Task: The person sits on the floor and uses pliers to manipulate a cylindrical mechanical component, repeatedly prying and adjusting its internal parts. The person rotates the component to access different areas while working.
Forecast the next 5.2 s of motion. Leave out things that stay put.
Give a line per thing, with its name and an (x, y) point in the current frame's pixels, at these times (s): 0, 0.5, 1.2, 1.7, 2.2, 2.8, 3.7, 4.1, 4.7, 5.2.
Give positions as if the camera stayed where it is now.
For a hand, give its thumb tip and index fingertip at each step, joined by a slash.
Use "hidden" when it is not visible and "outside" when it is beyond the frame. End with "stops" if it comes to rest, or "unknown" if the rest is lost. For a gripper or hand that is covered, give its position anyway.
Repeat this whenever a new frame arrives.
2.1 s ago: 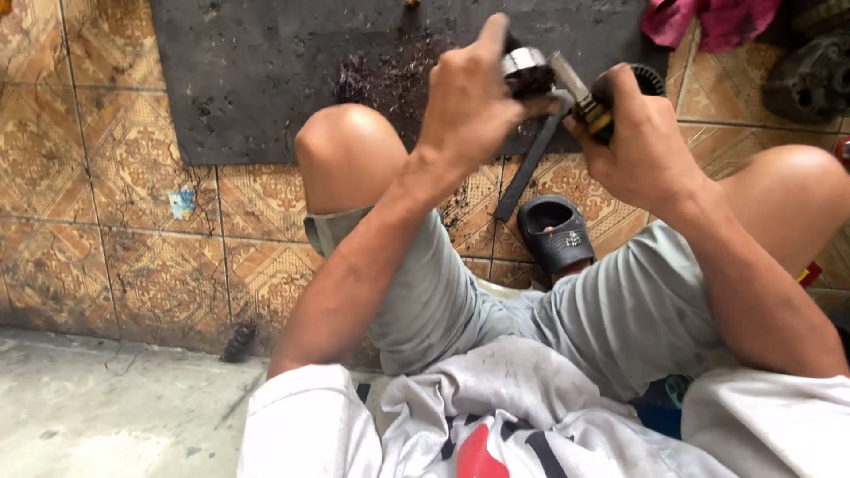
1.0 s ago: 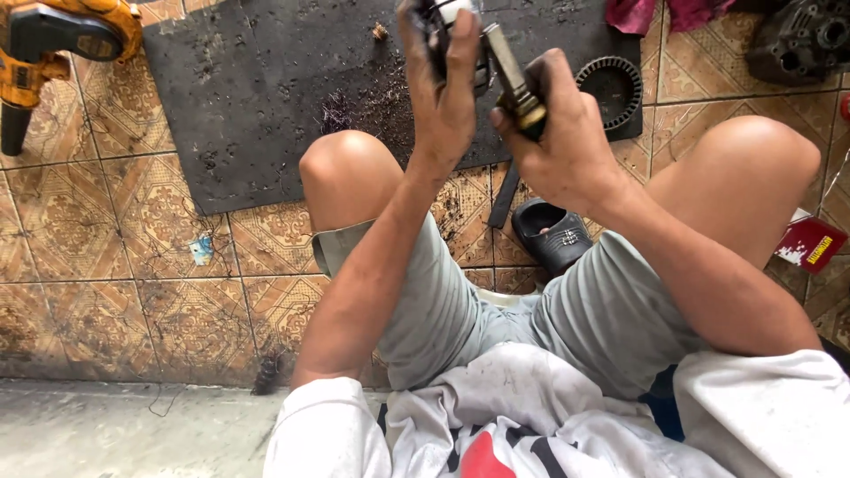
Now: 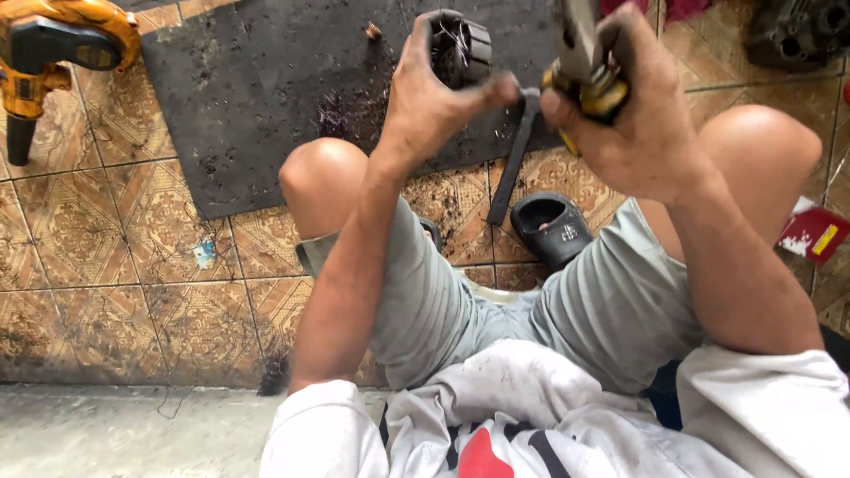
cylindrical motor stator: (458, 52) (426, 49) (418, 48) (468, 122) (407, 41) (425, 52) (395, 42) (426, 49) (418, 45) (412, 61)
yellow-handled pliers: (590, 77) (546, 86) (507, 101) (589, 44) (539, 84) (503, 99) (560, 79) (506, 95) (513, 106) (617, 38)
left hand: (516, 84)/(459, 28) (474, 71)/(410, 17) (483, 73)/(350, 22) (478, 172)/(477, 88) (464, 52)/(361, 9) (473, 75)/(392, 27) (451, 53)/(360, 19) (478, 71)/(384, 12) (475, 61)/outside (461, 83)/outside
right hand: (545, 94)/(589, 68) (530, 111)/(560, 76) (488, 124)/(518, 99) (555, 53)/(585, 33) (518, 108)/(546, 79) (488, 125)/(508, 95) (544, 101)/(574, 65) (491, 115)/(515, 82) (503, 128)/(529, 102) (574, 50)/(596, 42)

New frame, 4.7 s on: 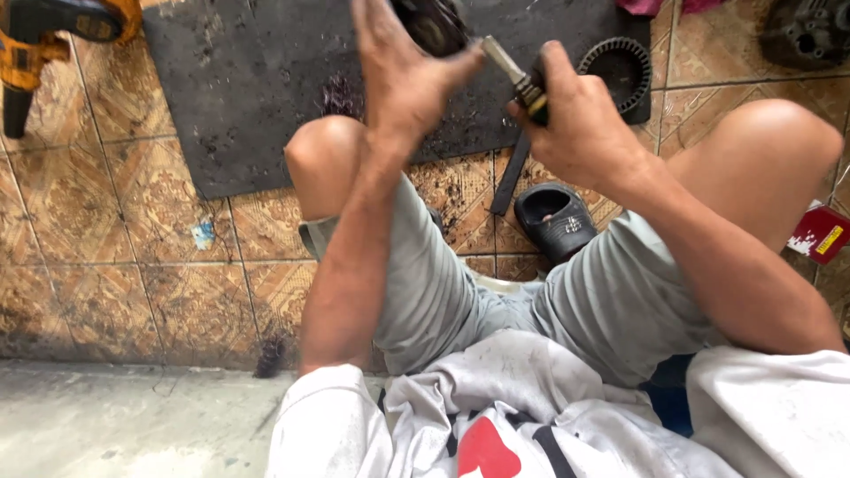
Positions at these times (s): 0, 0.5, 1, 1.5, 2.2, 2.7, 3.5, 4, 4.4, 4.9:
cylindrical motor stator: (430, 23) (424, 38) (325, 27) (403, 40) (448, 55) (402, 41) (435, 60) (432, 50) (426, 43) (423, 48)
yellow-handled pliers: (526, 89) (636, 22) (469, 72) (517, 71) (524, 62) (563, 68) (535, 72) (505, 101) (522, 123) (511, 117)
left hand: (488, 42)/outside (473, 64)/outside (385, 17)/outside (457, 49)/outside (485, 71)/outside (461, 41)/outside (472, 77)/outside (463, 65)/outside (458, 46)/outside (449, 38)/(423, 11)
right hand: (514, 113)/(543, 85) (591, 33)/(614, 26) (459, 95)/(465, 55) (503, 101)/(533, 62) (540, 68)/(537, 18) (543, 86)/(571, 53) (516, 96)/(526, 64) (524, 131)/(517, 97) (516, 146)/(486, 109) (499, 125)/(468, 107)

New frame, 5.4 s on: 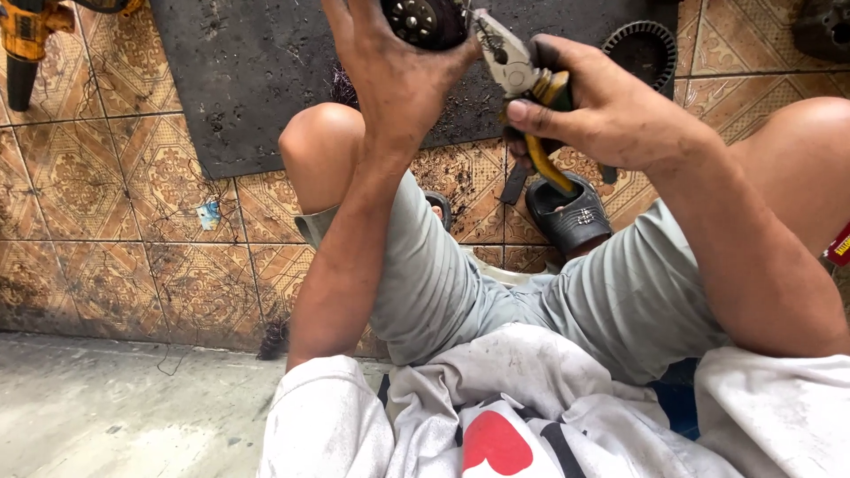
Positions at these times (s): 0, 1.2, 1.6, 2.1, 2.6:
cylindrical motor stator: (428, 17) (458, 25) (481, 58) (473, 38) (492, 59)
yellow-handled pliers: (537, 93) (562, 46) (566, 58) stops
left hand: (486, 23)/outside (495, 41)/outside (491, 101)/(485, 11) (498, 73)/outside (519, 102)/(497, 2)
right hand: (508, 115)/(510, 91) (530, 58)/(545, 34) (536, 67)/(543, 21) (550, 74)/(578, 42) (548, 75)/(577, 43)

